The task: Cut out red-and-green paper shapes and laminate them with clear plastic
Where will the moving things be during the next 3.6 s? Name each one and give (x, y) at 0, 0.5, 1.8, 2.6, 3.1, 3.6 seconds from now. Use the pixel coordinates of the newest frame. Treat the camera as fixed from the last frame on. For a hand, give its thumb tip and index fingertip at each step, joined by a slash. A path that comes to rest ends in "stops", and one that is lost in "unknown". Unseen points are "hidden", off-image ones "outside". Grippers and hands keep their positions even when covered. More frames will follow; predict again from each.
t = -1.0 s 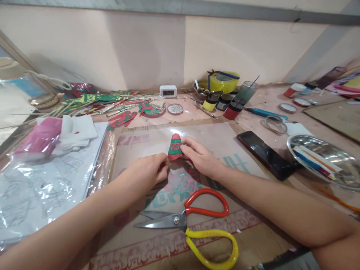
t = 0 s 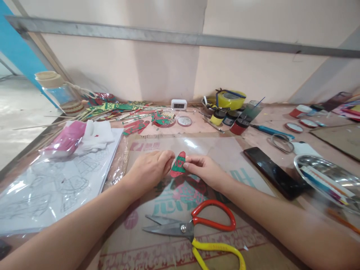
red-and-green paper cutout: (179, 164) (186, 151) (175, 173) (172, 175) (168, 177) (168, 178)
left hand: (172, 160)/(171, 160) (171, 165)/(174, 165) (168, 165)/(176, 167) (156, 175)/(174, 160) (157, 175)/(174, 163) (157, 175)/(174, 163)
right hand: (180, 166)/(181, 171) (187, 153)/(185, 156) (178, 168)/(184, 173) (173, 170)/(181, 176) (170, 170)/(176, 176) (169, 171)/(173, 177)

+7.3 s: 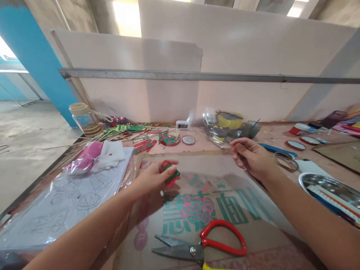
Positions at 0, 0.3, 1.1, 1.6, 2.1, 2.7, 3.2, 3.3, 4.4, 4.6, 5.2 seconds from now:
red-and-green paper cutout: (170, 173) (154, 154) (146, 152) (134, 145) (150, 148) (152, 150) (152, 148) (160, 155) (164, 160) (163, 159) (171, 169)
scissors with red and yellow handles: (197, 252) (197, 252) (195, 218) (193, 198) (187, 191) (189, 192) (188, 191) (189, 188) (191, 187) (190, 186) (191, 183)
clear plastic sheet: (205, 143) (195, 125) (191, 81) (155, 70) (195, 83) (197, 90) (201, 93) (212, 103) (217, 120) (216, 123) (206, 182)
left hand: (178, 165)/(176, 164) (159, 148)/(162, 154) (149, 142)/(152, 148) (136, 137)/(142, 138) (160, 149)/(154, 166) (160, 152)/(157, 172) (162, 153)/(161, 168) (168, 158)/(166, 172) (167, 157)/(162, 180) (167, 155)/(162, 179) (177, 165)/(167, 186)

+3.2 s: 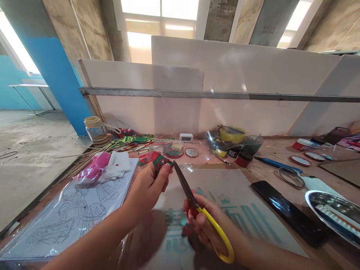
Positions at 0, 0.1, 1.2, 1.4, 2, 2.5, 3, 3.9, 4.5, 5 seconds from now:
red-and-green paper cutout: (161, 161) (168, 168) (171, 173) (170, 172) (178, 182) (177, 177) (187, 195) (180, 180) (175, 167) (174, 169)
scissors with red and yellow handles: (195, 205) (195, 202) (197, 200) (196, 200) (197, 196) (209, 177) (205, 187) (208, 181) (200, 200) (200, 202)
clear plastic sheet: (205, 116) (215, 124) (220, 139) (219, 141) (211, 196) (212, 217) (212, 217) (212, 217) (212, 217) hidden
left hand: (170, 167)/(169, 180) (175, 171)/(173, 185) (174, 170)/(169, 193) (175, 168)/(169, 191) (184, 178)/(173, 199) (188, 183)/(183, 190) (190, 185)/(186, 204) (185, 184)/(182, 193) (180, 174)/(176, 185) (182, 176)/(177, 186)
right hand: (189, 208)/(183, 208) (199, 207)/(183, 206) (204, 210)/(187, 209) (189, 199)/(184, 207) (201, 203)/(188, 206) (201, 187)/(195, 181) (191, 204)/(193, 191) (207, 191)/(194, 185) (208, 219)/(187, 205) (205, 215)/(189, 206)

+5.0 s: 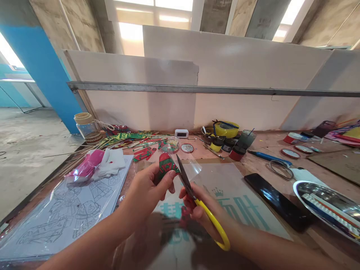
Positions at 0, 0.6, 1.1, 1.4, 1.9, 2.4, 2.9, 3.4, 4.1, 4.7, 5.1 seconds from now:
red-and-green paper cutout: (167, 165) (166, 164) (165, 163) (165, 164) (165, 166) (170, 171) (178, 179) (178, 180) (174, 179) (175, 192) (174, 192)
left hand: (175, 171)/(171, 181) (173, 171)/(168, 183) (173, 171)/(168, 184) (172, 171)/(166, 186) (166, 165)/(161, 187) (172, 171)/(168, 190) (180, 177)/(178, 196) (180, 178)/(175, 195) (178, 179)/(173, 196) (180, 178)/(177, 194) (181, 176)/(177, 196)
right hand: (196, 208)/(182, 200) (195, 208)/(183, 201) (188, 210)/(184, 202) (184, 211)/(184, 202) (179, 212)/(183, 203) (190, 212)/(179, 201) (197, 211)/(183, 202) (199, 212)/(185, 202) (183, 212)/(185, 203) (197, 214)/(180, 200) (199, 214)/(177, 199)

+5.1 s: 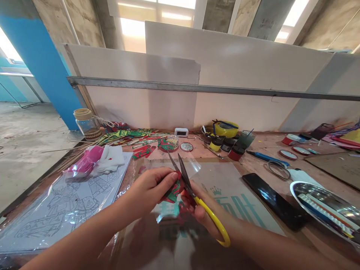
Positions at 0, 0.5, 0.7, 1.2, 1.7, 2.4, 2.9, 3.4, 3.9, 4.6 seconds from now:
red-and-green paper cutout: (173, 189) (174, 189) (174, 189) (170, 190) (163, 194) (169, 171) (160, 177) (161, 177) (139, 153) (178, 181)
scissors with red and yellow handles: (191, 193) (191, 194) (191, 194) (190, 195) (188, 196) (196, 189) (190, 196) (190, 195) (188, 183) (192, 174)
left hand: (180, 173)/(176, 192) (179, 173)/(176, 191) (180, 174)/(176, 192) (177, 175)/(173, 194) (172, 179)/(164, 196) (178, 176)/(175, 174) (176, 173)/(175, 192) (176, 174)/(177, 192) (151, 150)/(156, 161) (167, 178)/(170, 179)
right hand: (198, 210)/(176, 196) (195, 207)/(181, 197) (195, 208)/(181, 199) (191, 208)/(180, 200) (181, 212)/(178, 203) (198, 198)/(183, 194) (196, 214)/(178, 202) (197, 217)/(179, 202) (184, 196)/(183, 183) (183, 190)/(186, 194)

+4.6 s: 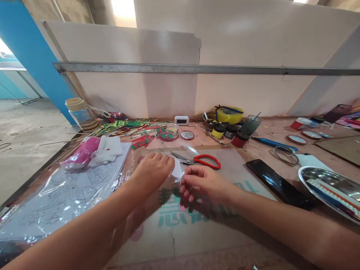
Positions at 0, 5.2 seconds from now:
red-and-green paper cutout: (177, 169) (189, 188)
right hand: (180, 177)/(185, 182) (199, 205)/(195, 206)

